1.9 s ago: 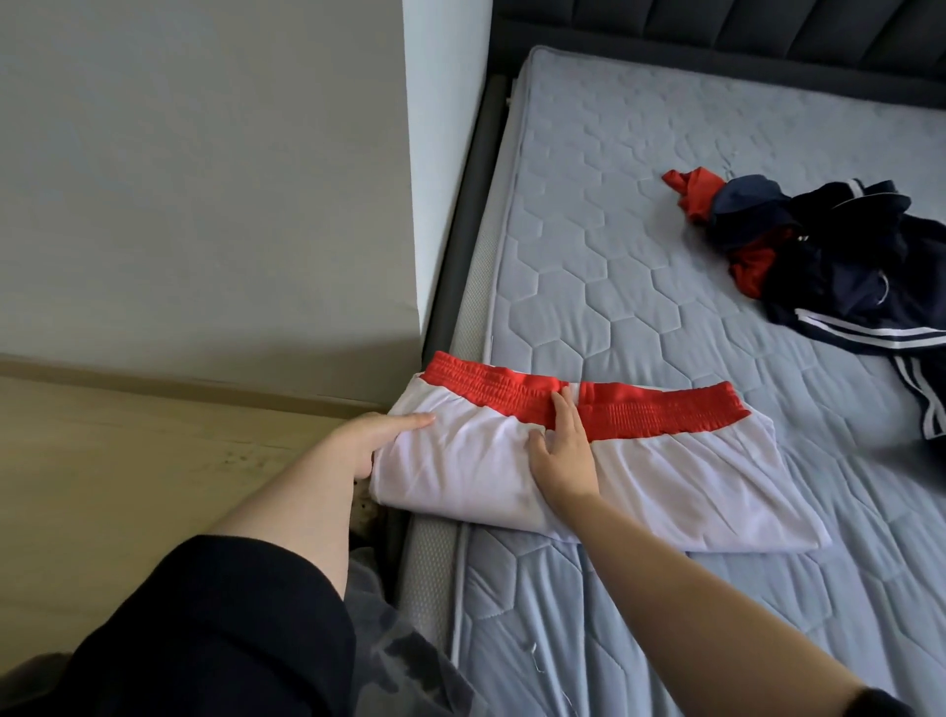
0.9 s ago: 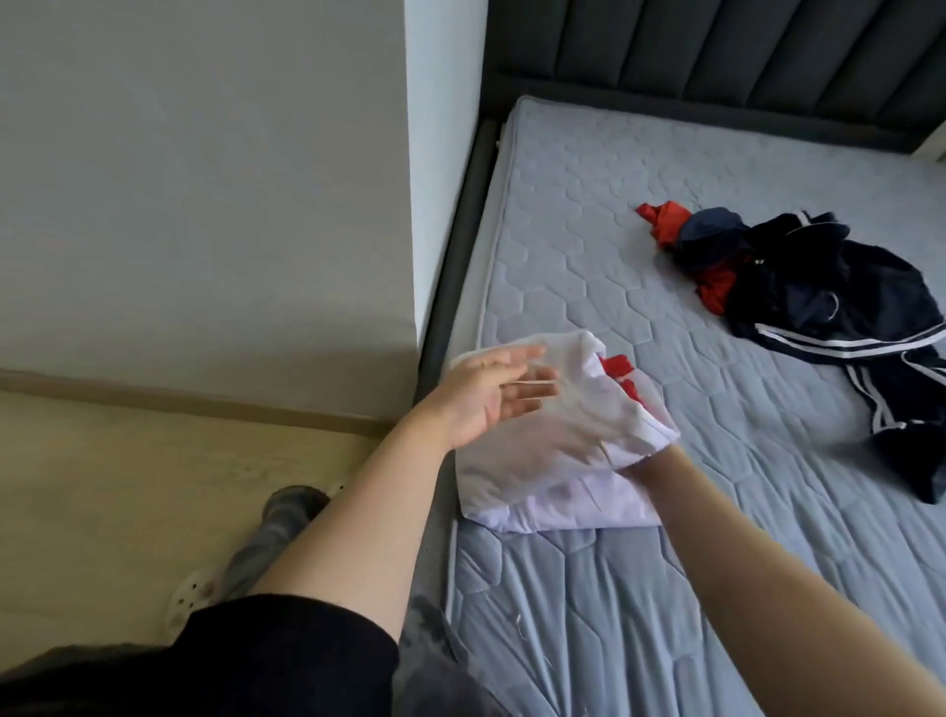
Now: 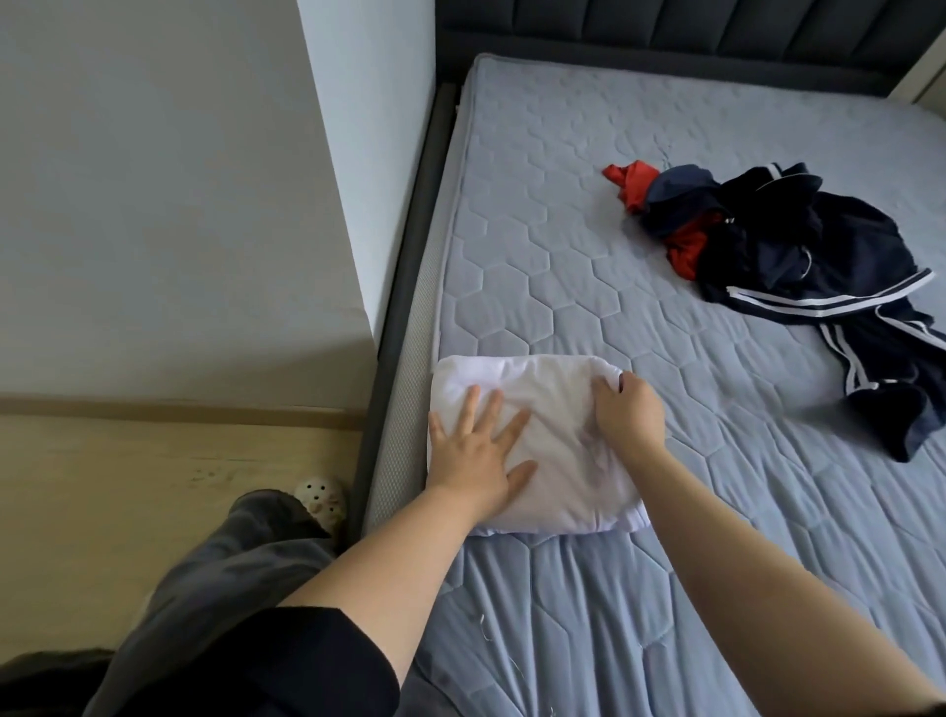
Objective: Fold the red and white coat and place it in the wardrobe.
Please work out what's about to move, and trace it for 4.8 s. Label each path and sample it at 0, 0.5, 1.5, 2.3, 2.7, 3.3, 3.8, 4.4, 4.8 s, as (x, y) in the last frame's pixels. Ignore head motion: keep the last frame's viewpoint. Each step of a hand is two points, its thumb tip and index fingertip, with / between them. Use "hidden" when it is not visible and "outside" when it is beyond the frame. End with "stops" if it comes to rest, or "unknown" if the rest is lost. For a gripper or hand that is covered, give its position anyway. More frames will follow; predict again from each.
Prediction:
white garment with red band: (540, 441) (527, 439) (529, 439) (471, 342) (35, 262) hidden hidden hidden hidden
left hand: (533, 456)/(525, 402) (529, 449)/(517, 401) (558, 464)/(550, 405) (445, 313)/(428, 273) outside unknown
right hand: (603, 378)/(609, 401) (577, 372)/(572, 348) (578, 427)/(571, 447) (478, 317)/(482, 338) outside/(77, 242) unknown

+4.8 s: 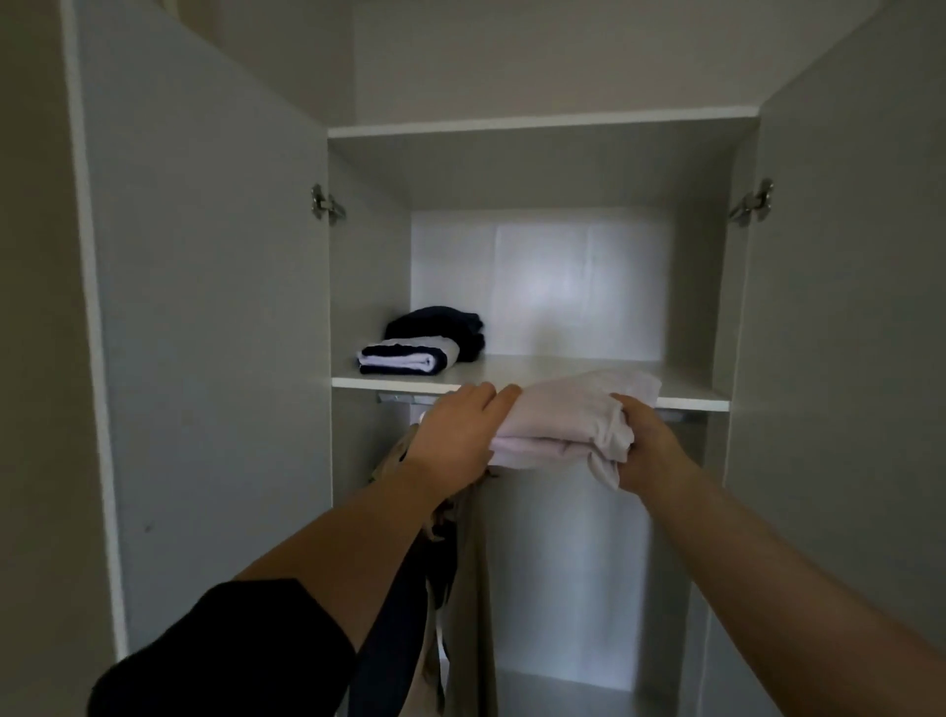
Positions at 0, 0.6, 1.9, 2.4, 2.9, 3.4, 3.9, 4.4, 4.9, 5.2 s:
white garment with red band: (559, 420) (527, 331) (409, 332) (410, 349) (402, 337) (402, 337) (402, 337) hidden hidden hidden
left hand: (474, 455)/(504, 400) (471, 338)/(494, 326) (399, 312)/(396, 320) (402, 328)/(399, 334) (433, 323)/(431, 304) (536, 358)/(535, 311) (746, 520)/(745, 423) unknown
right hand: (601, 395)/(587, 401) (555, 320)/(549, 328) (436, 335)/(437, 330) (418, 330)/(422, 337) (459, 329)/(467, 320) (578, 356)/(591, 329) (864, 540)/(904, 470) unknown

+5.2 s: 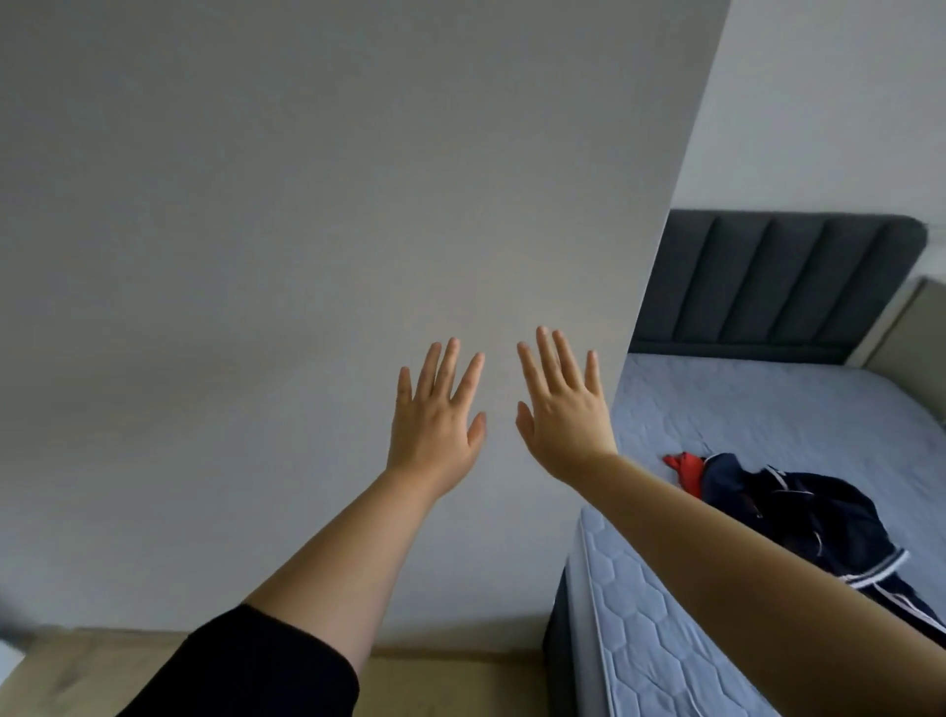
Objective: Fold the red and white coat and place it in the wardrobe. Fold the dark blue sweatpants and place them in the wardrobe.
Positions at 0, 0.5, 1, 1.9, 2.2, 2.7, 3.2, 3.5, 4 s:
dark blue sweatpants with white stripes: (813, 532) (813, 532) (813, 532) (813, 532) (814, 557) (778, 590) (775, 615) (761, 629) (719, 663)
left hand: (482, 408)/(474, 347) (551, 429)/(546, 387) (617, 512)/(626, 484) (677, 621)/(666, 576) (675, 616)/(664, 574) (653, 577)/(653, 584) (672, 596)/(675, 593) (664, 586)/(668, 592) (644, 569)/(640, 569)
right hand: (518, 395)/(527, 335) (566, 418)/(571, 376) (641, 504)/(649, 474) (731, 579)/(761, 569) (754, 577)/(766, 571) (686, 635)/(697, 641) (702, 602)/(713, 619) (687, 625)/(680, 582) (640, 600)/(635, 598)

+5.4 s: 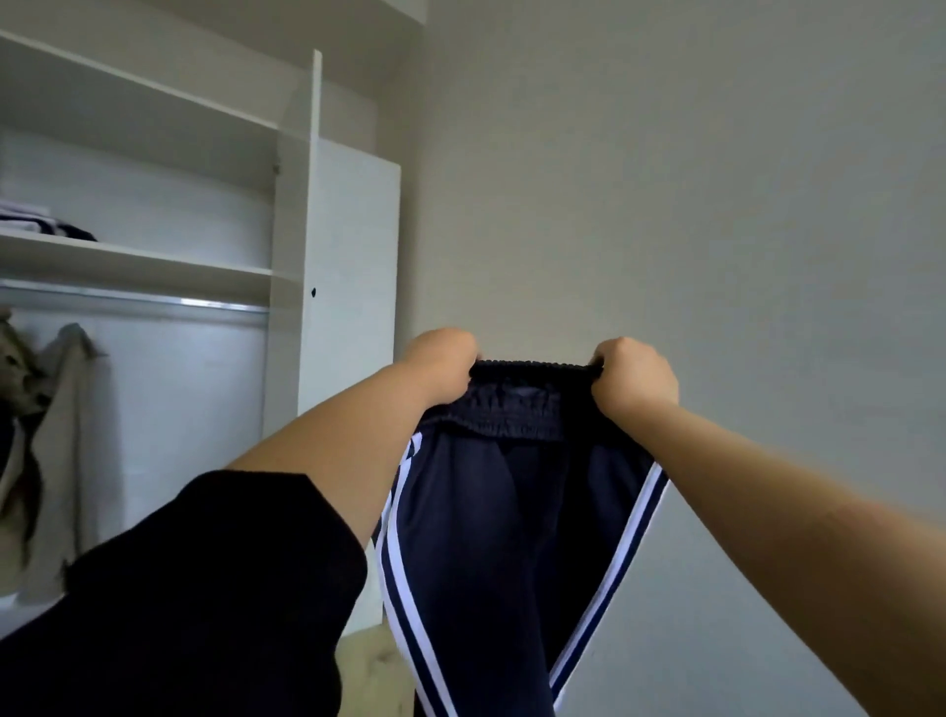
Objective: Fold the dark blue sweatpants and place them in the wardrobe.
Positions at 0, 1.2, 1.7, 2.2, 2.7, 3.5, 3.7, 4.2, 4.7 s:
dark blue sweatpants with white stripes: (510, 547) (611, 690) outside outside outside outside outside outside outside
left hand: (455, 369)/(463, 374) (538, 434)/(549, 474) (523, 510)/(542, 490) (588, 501)/(608, 496) (605, 490)/(633, 512) (692, 584)/(709, 551) (701, 577)/(695, 576) (696, 549)/(718, 536) (756, 589)/(758, 578)
right hand: (618, 379)/(598, 373) (734, 512)/(729, 514) (734, 563)/(701, 538) (688, 565)/(672, 529) (686, 564)/(666, 541) (735, 584)/(687, 559) (714, 548)/(700, 539) (727, 516)/(717, 513) (759, 538)/(752, 540)

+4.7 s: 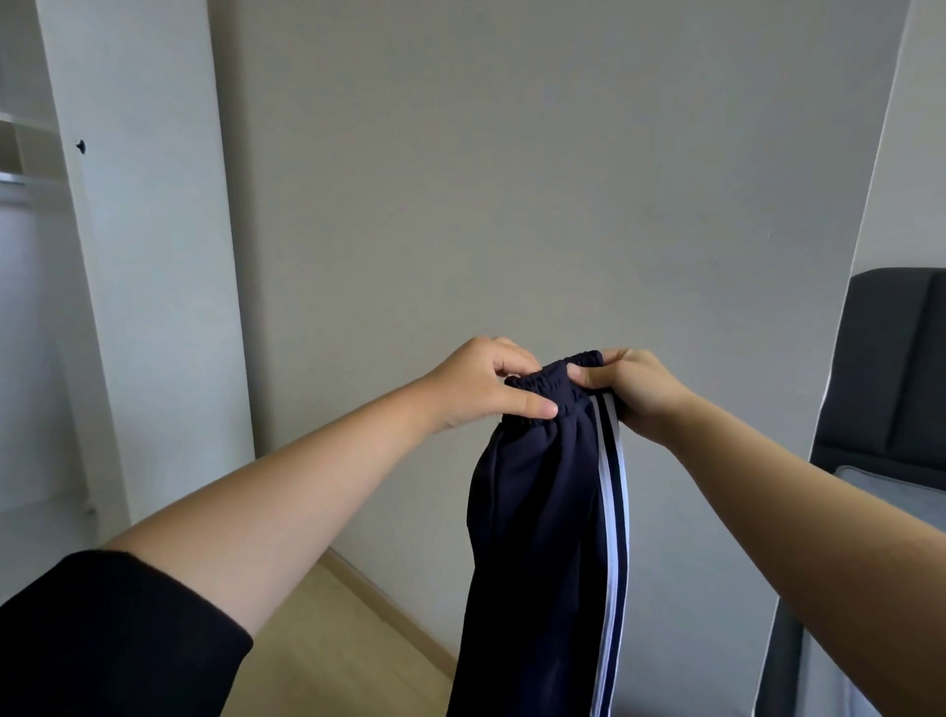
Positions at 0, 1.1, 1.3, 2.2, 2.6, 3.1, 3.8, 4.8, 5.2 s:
dark blue sweatpants with white stripes: (544, 544) (551, 550) (555, 553) (545, 564) (560, 549) (561, 519) (482, 516) outside outside
left hand: (547, 413)/(548, 403) (545, 409)/(549, 388) (544, 412)/(552, 382) (500, 415)/(537, 422) (553, 404)/(554, 385) (583, 363)/(585, 361) (467, 402)/(509, 451) (886, 618)/(911, 592) outside
right hand: (561, 376)/(554, 378) (589, 391)/(589, 385) (594, 394)/(598, 388) (577, 411)/(581, 405) (610, 380)/(611, 367) (587, 394)/(596, 405) (489, 349)/(495, 358) outside outside

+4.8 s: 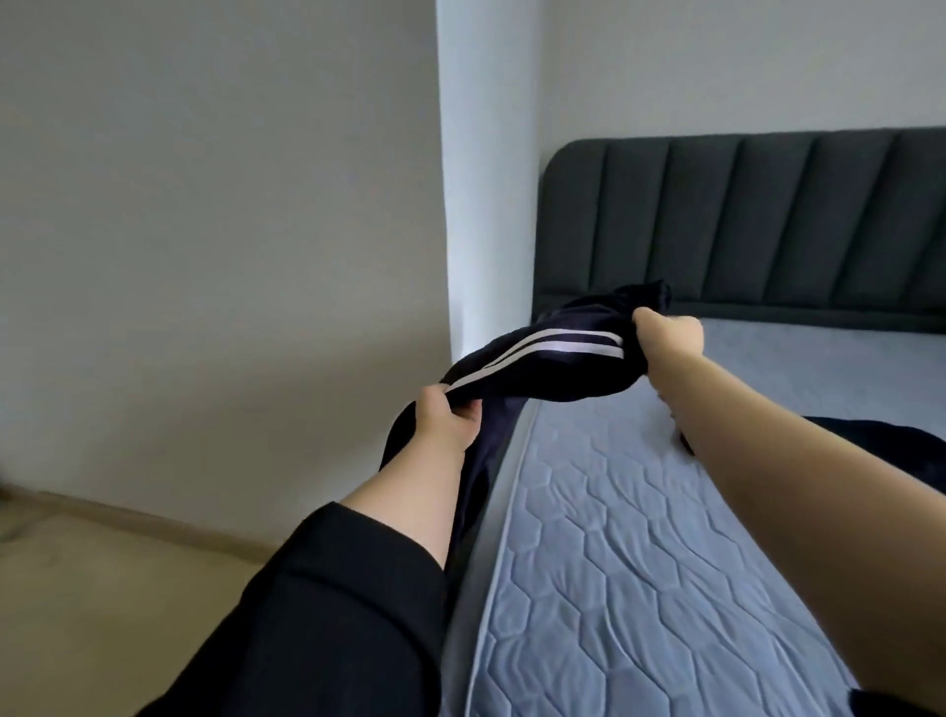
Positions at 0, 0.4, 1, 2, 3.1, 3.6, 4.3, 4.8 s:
dark blue sweatpants with white stripes: (510, 373) (646, 498) (631, 558) (593, 541) (599, 553) (590, 542) (597, 552) (609, 543)
left hand: (456, 392)/(462, 370) (734, 504)/(735, 523) (537, 573)/(540, 558) (407, 554)/(414, 550) (434, 574)/(438, 568) (382, 522)/(390, 518) (458, 615)/(455, 598) (455, 505)/(464, 492)
right hand: (638, 323)/(638, 331) (866, 442)/(906, 426) (616, 583)/(645, 567) (509, 550)/(500, 540) (513, 577)/(501, 581) (483, 555)/(508, 537) (542, 505)/(540, 507) (515, 485)/(506, 486)

